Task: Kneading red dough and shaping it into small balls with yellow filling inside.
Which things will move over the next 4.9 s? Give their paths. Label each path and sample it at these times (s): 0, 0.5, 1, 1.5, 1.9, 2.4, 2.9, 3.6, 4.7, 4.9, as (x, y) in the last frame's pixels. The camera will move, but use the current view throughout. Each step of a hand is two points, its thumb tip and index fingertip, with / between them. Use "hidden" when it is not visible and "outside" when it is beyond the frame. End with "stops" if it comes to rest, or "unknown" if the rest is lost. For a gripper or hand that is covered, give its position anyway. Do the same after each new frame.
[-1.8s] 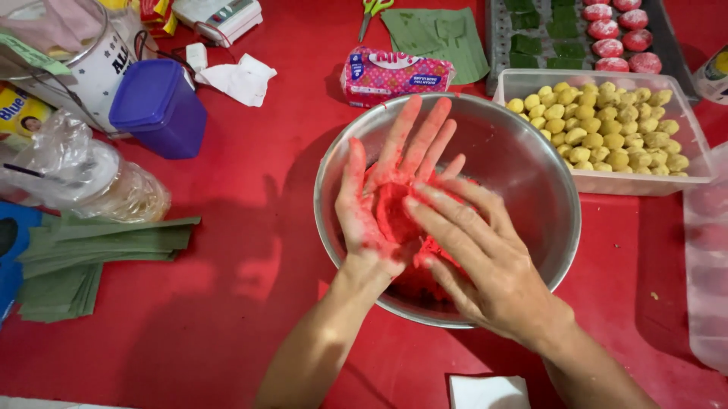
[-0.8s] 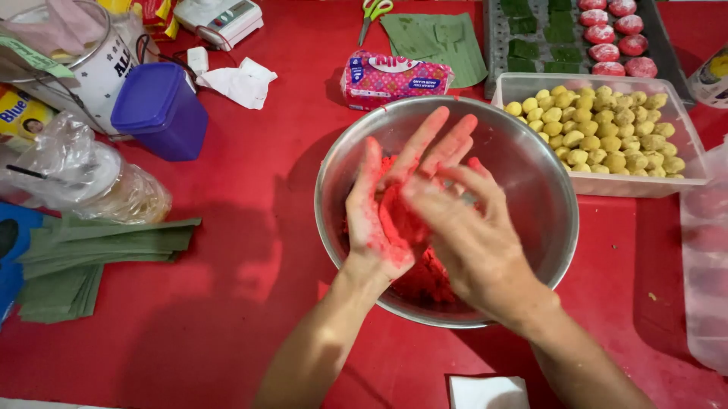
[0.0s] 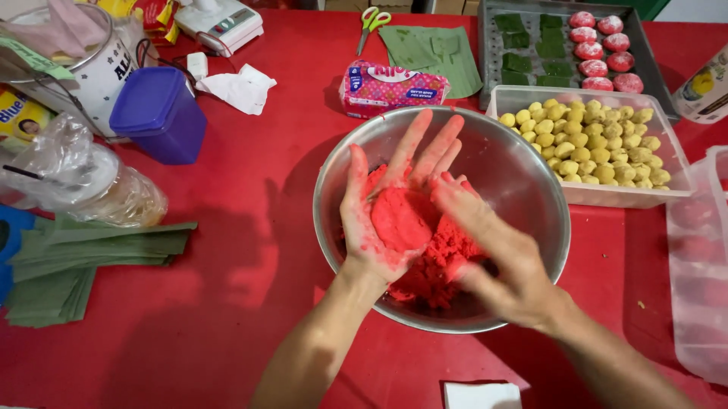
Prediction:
left hand: (356, 145)/(429, 113) (344, 148)/(419, 113) (352, 147)/(426, 114) (353, 148)/(433, 119) (362, 144)/(438, 117) (352, 143)/(431, 116) (346, 144)/(425, 112) (354, 141)/(440, 115) (357, 136)/(422, 108) (359, 135)/(416, 104)
right hand: (444, 278)/(439, 201) (390, 311)/(386, 220) (416, 283)/(415, 210) (419, 292)/(403, 218) (456, 269)/(425, 191) (414, 272)/(385, 197) (407, 295)/(372, 216) (465, 243)/(410, 206) (416, 247)/(387, 190) (523, 118)/(522, 77)

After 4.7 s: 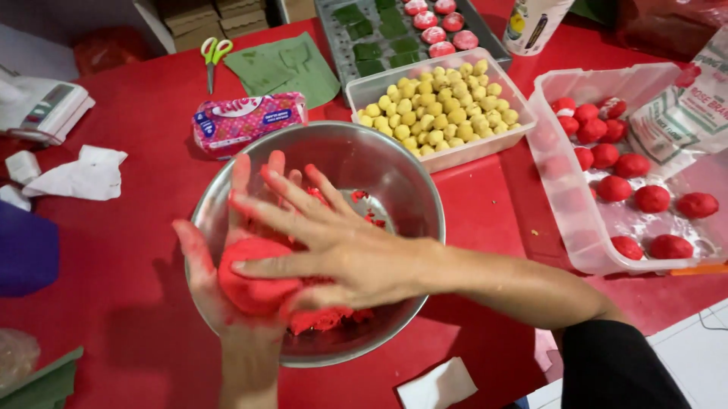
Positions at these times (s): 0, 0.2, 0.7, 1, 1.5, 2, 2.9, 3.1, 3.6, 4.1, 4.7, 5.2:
piece of red dough: (259, 276) (256, 273) (260, 266) (260, 266) (261, 267) (262, 265) (261, 262) (259, 264) (268, 274) (259, 284) (263, 297) (260, 301)
yellow filling ball: hidden hidden hidden hidden hidden hidden hidden hidden (341, 166) (262, 289) (274, 292) (272, 302)
left hand: (177, 222)/(246, 160) (175, 223)/(238, 159) (187, 215)/(240, 156) (189, 217)/(242, 157) (191, 215)/(244, 158) (193, 213)/(245, 158) (197, 211)/(247, 161) (194, 212)/(248, 161) (199, 220)/(252, 166) (188, 238)/(255, 166) (241, 273)/(254, 172) (227, 301)/(230, 168)
right hand: (290, 305)/(240, 260) (355, 130)/(335, 95) (423, 130)/(390, 134) (419, 131)/(398, 129) (412, 123)/(396, 129) (413, 120)/(395, 122) (397, 126)/(394, 124) (408, 132)/(403, 122) (356, 183)/(349, 144) (288, 289)/(255, 279) (294, 289)/(251, 276) (300, 298)/(260, 283)

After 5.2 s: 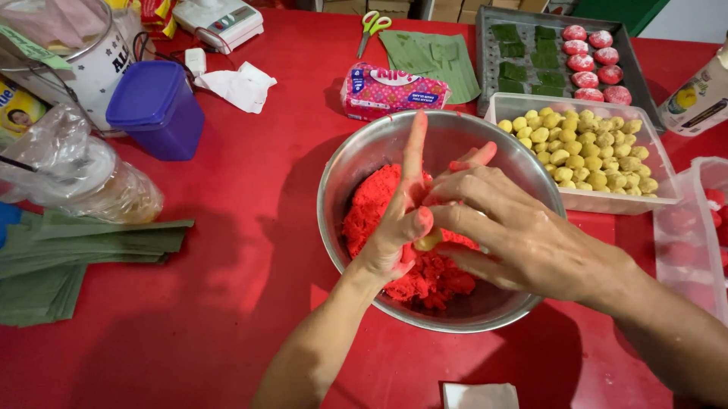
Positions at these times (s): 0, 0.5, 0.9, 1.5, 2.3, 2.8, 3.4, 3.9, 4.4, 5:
yellow filling ball: (427, 239) (420, 245) hidden hidden (426, 236) hidden hidden (419, 225) hidden hidden
left hand: (428, 214)/(424, 114) (413, 196)/(433, 108) (407, 199)/(434, 104) (430, 232)/(412, 99) (400, 240)/(407, 252) (422, 234)/(424, 164) (431, 214)/(420, 122) (417, 214)/(404, 126) (423, 214)/(422, 169) (418, 204)/(419, 168)
right hand: (441, 248)/(426, 218) (445, 248)/(423, 228) (442, 253)/(424, 241) (435, 244)/(429, 198) (443, 244)/(447, 202) (442, 246)/(443, 209) (435, 261)/(435, 220) (428, 247)/(426, 208) (435, 236)/(436, 215) (441, 242)/(432, 220)

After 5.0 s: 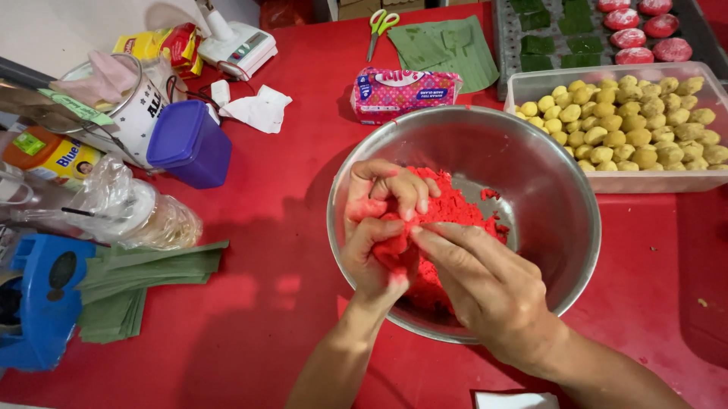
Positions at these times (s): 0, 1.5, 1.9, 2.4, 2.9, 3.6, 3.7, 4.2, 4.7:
piece of red dough: (397, 237) (408, 239) (401, 236) (405, 237) (409, 240) (411, 248) (410, 248) (416, 249) (419, 248)
left hand: (398, 222)/(397, 185) (420, 183)/(426, 162) (394, 174)/(405, 166) (397, 176)/(413, 173) (389, 185)/(424, 182) (405, 183)/(421, 193) (403, 181)/(419, 196) (424, 184)/(439, 186) (410, 181)/(436, 180)
right hand: (435, 256)/(421, 235) (432, 256)/(419, 236) (432, 274)/(422, 248) (418, 274)/(399, 263) (419, 271)/(405, 265) (428, 273)/(411, 251) (428, 281)/(412, 249) (438, 279)/(420, 240) (435, 273)/(418, 237)

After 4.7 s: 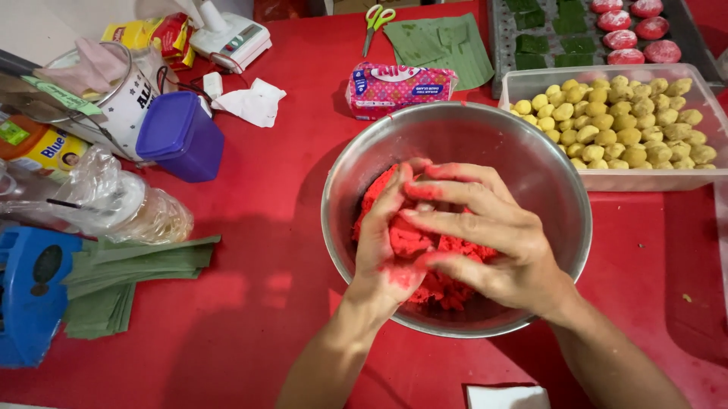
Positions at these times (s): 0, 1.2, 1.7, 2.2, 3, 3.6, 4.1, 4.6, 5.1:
piece of red dough: (409, 233) (405, 231) (406, 262) (403, 245) (386, 214) (389, 273) (403, 280) (395, 267) (396, 283)
left hand: (401, 168)/(428, 167) (365, 197)/(374, 133) (352, 218)/(387, 145) (352, 201)/(371, 121) (351, 160)/(398, 120) (348, 193)/(422, 155) (383, 198)/(463, 178) (346, 197)/(409, 143) (364, 232)/(412, 137)
right hand: (425, 257)/(409, 221) (421, 243)/(392, 184) (430, 270)/(413, 206) (414, 238)/(395, 184) (410, 212)/(401, 154) (427, 311)/(389, 245) (420, 290)/(388, 240) (416, 285)/(403, 221) (405, 301)/(404, 248)

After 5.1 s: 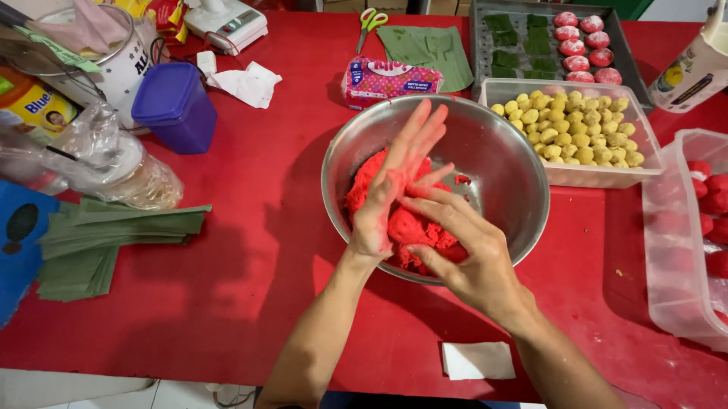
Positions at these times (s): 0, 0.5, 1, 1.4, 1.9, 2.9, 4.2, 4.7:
piece of red dough: (406, 226) (406, 209) (407, 213) (399, 208) (410, 216) (418, 214) outside outside
left hand: (393, 170)/(427, 107) (377, 149)/(422, 131) (373, 147)/(423, 125) (350, 138)/(391, 92) (351, 144)/(391, 101) (383, 149)/(410, 125) (416, 293)/(420, 278) (443, 299)/(448, 290)
right hand: (408, 248)/(412, 201) (427, 213)/(419, 165) (402, 226)/(390, 165) (400, 233)/(395, 192) (403, 234)/(396, 178) (423, 232)/(407, 185) outside outside

